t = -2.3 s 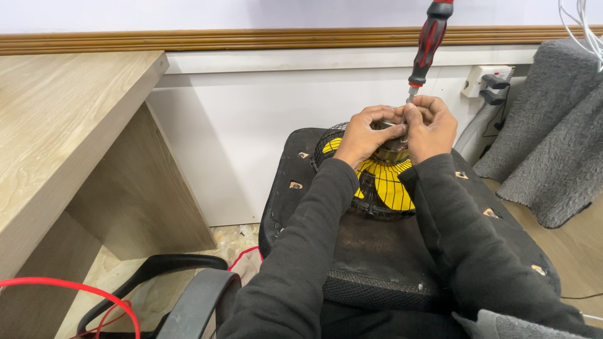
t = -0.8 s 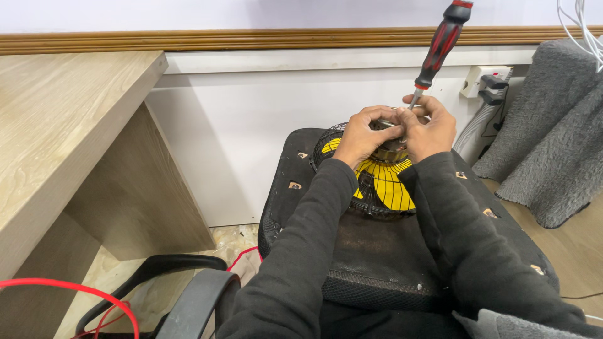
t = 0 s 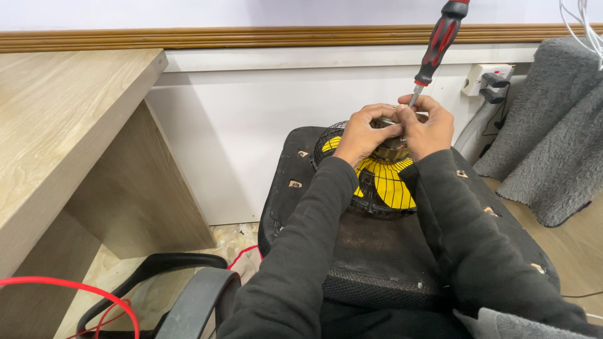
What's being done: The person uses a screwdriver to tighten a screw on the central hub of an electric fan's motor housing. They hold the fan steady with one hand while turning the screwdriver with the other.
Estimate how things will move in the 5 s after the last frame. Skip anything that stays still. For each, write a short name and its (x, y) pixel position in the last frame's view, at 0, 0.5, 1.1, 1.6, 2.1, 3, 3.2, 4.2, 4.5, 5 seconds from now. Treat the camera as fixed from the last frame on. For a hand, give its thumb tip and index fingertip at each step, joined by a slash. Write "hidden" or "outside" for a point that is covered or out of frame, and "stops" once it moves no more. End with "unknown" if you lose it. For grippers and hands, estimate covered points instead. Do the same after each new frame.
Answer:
red and black screwdriver: (433, 57) (425, 54) (414, 56) (390, 58) (430, 55) (438, 57) (426, 55) (433, 55) (433, 55) (422, 55)

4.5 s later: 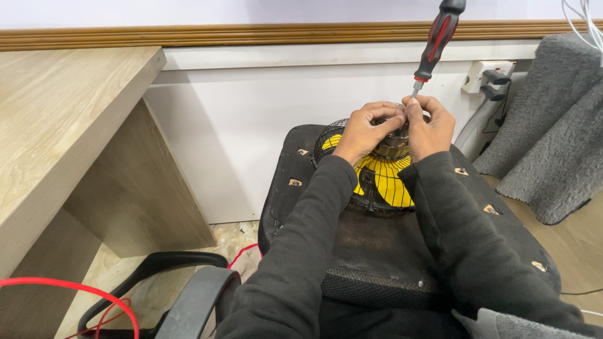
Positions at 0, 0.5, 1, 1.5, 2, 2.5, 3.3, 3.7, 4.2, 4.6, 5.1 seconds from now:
red and black screwdriver: (432, 53) (422, 52) (418, 52) (428, 52) (426, 53) (429, 53) (437, 52) (428, 51) (421, 52) (422, 51) (428, 53)

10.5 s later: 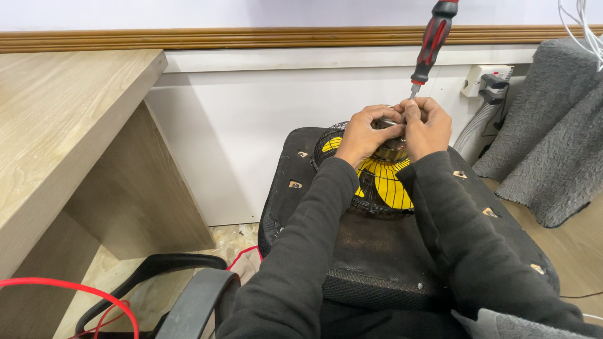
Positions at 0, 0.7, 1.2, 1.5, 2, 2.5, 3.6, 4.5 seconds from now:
red and black screwdriver: (428, 55) (426, 55) (455, 68) (516, 91) (465, 114) (461, 144) (444, 135) (458, 75)
left hand: (402, 131)/(399, 122) (402, 132)/(399, 122) (403, 142)/(401, 125) (396, 138)/(398, 121) (391, 110)/(387, 104) (388, 99)/(386, 100) (389, 114)/(393, 109) (389, 110)/(394, 111)
right hand: (408, 101)/(404, 105) (408, 103)/(402, 104) (426, 98)/(417, 103) (483, 108)/(472, 112) (461, 130)/(446, 137) (467, 159)/(462, 161) (449, 148)/(444, 161) (423, 98)/(417, 104)

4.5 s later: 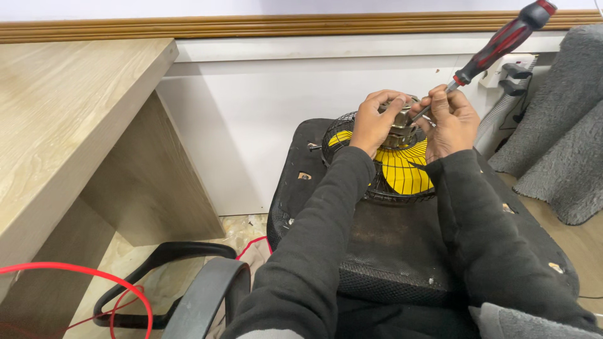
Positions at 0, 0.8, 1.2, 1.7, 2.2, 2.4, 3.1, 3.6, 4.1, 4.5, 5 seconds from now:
red and black screwdriver: (479, 63) (464, 55) (467, 52) (503, 69) (482, 66) (479, 62) (449, 51) (450, 51) (460, 48) (465, 51) (456, 49)
left hand: (403, 100)/(409, 101) (405, 104)/(407, 102) (413, 116)/(412, 107) (414, 130)/(416, 107) (409, 135)/(417, 104) (408, 136)/(417, 103) (407, 112)/(414, 103) (419, 115)/(417, 108) stops
right hand: (440, 88)/(433, 94) (430, 87)/(425, 89) (429, 87)/(424, 93) (455, 87)/(447, 92) (441, 91)/(435, 96) (438, 89)/(432, 92) (423, 90)/(419, 92) (424, 93)/(429, 89) stops

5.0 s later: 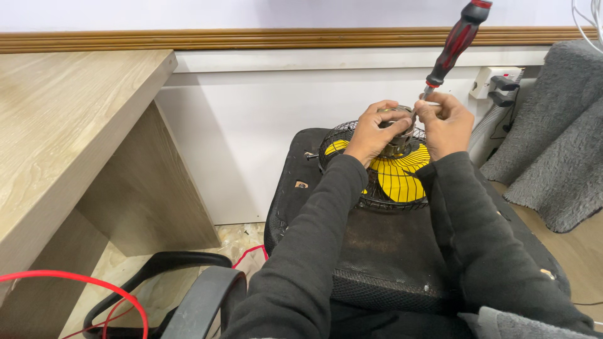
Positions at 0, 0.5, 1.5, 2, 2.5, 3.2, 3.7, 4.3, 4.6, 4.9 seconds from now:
red and black screwdriver: (446, 60) (437, 57) (435, 57) (436, 58) (432, 58) (454, 61) (446, 58) (426, 56) (435, 57) (436, 57)

